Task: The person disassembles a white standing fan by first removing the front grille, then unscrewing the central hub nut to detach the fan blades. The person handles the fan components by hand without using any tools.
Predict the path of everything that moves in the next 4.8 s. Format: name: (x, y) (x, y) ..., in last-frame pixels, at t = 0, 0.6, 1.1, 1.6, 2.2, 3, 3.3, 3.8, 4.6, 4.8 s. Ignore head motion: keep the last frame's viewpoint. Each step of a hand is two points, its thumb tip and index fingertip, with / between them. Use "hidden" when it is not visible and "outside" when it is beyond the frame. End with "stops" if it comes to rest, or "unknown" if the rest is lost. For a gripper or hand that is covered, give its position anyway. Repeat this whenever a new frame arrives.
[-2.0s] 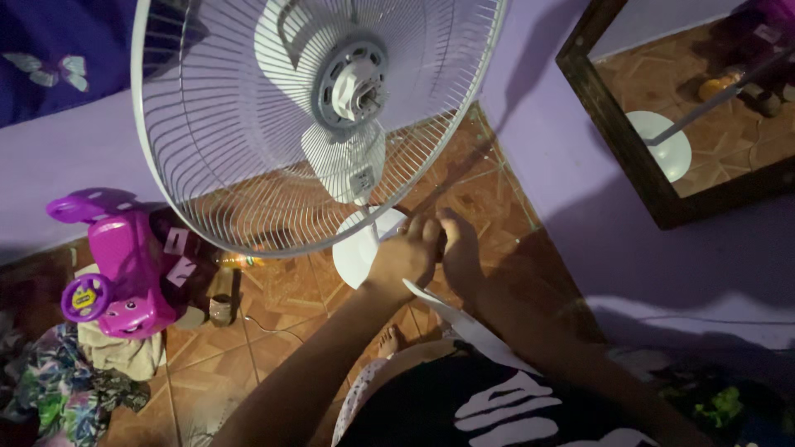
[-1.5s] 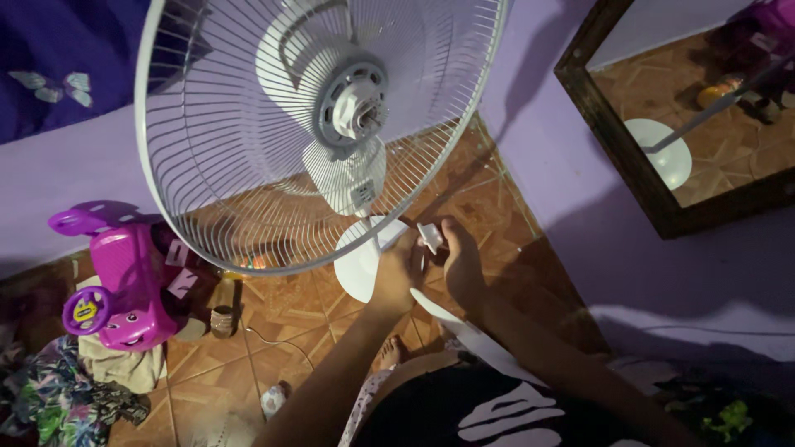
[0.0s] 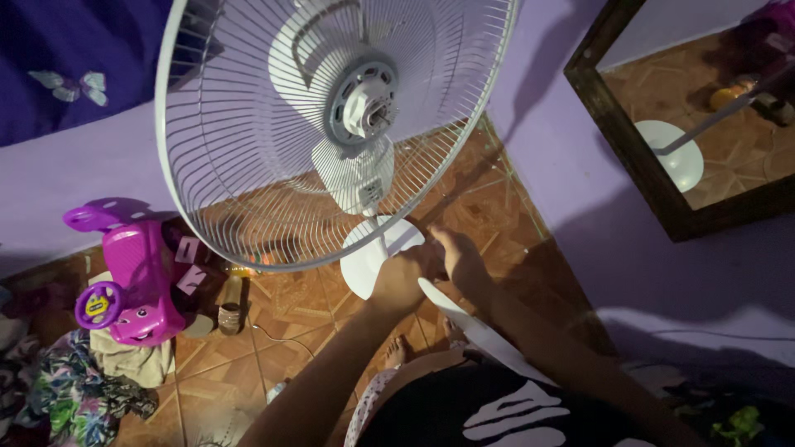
small white plastic hub nut: hidden hidden hidden (428, 246) (423, 224) (420, 220) (421, 220) (426, 236) stops
left hand: (438, 266)/(435, 258) (441, 249)/(441, 250) (427, 252)/(430, 244) (415, 253)/(421, 246) (405, 232)/(412, 229) (403, 229)/(407, 227) (403, 228)/(409, 227) (412, 241)/(417, 228) (418, 234)/(416, 215) (418, 231)/(415, 220)
right hand: (442, 230)/(431, 244) (445, 230)/(437, 239) (437, 229)/(435, 233) (424, 256)/(420, 238) (441, 212)/(429, 222) (453, 204)/(438, 206) (444, 206)/(428, 206) (434, 212)/(417, 226) stops

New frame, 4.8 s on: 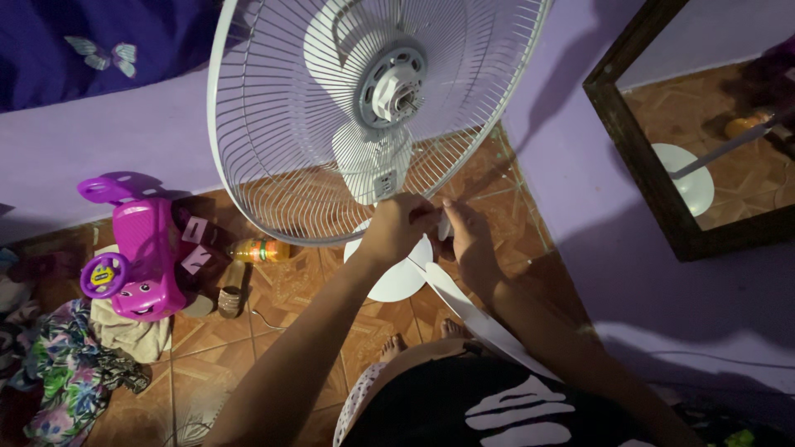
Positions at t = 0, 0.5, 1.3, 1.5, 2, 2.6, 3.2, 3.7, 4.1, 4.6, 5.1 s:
white fan blade assembly: (481, 324) (481, 324) (481, 324) (481, 324) (481, 324) (481, 324) (481, 324) (481, 324) (481, 324) (481, 324) (547, 326)
small white plastic hub nut: (442, 226) (442, 224) (445, 221) (444, 222) (446, 224) (439, 207) (415, 215) (428, 230) (450, 253) (452, 258) (470, 221)
left hand: (434, 222)/(431, 211) (435, 217)/(429, 213) (434, 218)/(432, 210) (435, 217)/(430, 218) (433, 224)/(434, 221) (426, 212)/(424, 207) (407, 222)/(404, 216) (426, 238)/(424, 229) (430, 245)/(429, 239) (421, 259)/(407, 237) (451, 283)/(497, 291)
right hand: (450, 202)/(435, 217) (450, 202)/(432, 215) (456, 198)/(440, 215) (455, 198)/(438, 215) (456, 199)/(438, 223) (458, 203)/(450, 209) (430, 208)/(421, 206) (437, 219)/(429, 227) (443, 244)/(432, 233) (437, 258)/(428, 244) (446, 217)/(455, 215)

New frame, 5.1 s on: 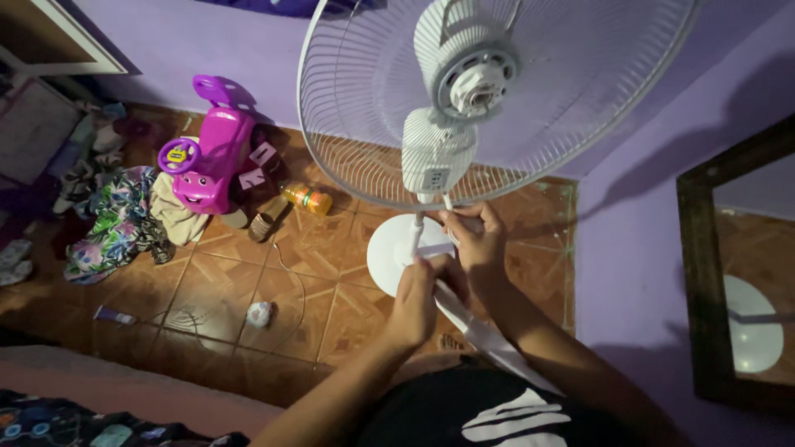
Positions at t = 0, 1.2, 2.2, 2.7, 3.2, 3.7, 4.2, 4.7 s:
white fan blade assembly: (482, 335) (320, 217) (320, 216) (310, 224) (316, 215) (318, 215) (314, 211) (379, 250)
small white plastic hub nut: (467, 225) (537, 138) (509, 134) (497, 133) (517, 157) (510, 150) (515, 149) (504, 156)
left hand: (415, 255)/(455, 288) (367, 15)/(356, 10) (345, 14)/(336, 13) (332, 22)/(330, 25) (340, 19)/(337, 25) (340, 21)/(337, 24) (357, 8)/(337, 13) (393, 99)/(376, 124)
right hand: (447, 212)/(456, 214) (514, 123)/(522, 117) (514, 121)/(507, 106) (477, 130)/(483, 120) (517, 141)/(519, 142) (503, 135)/(504, 128) (499, 135)/(498, 127) (497, 133)/(494, 130)

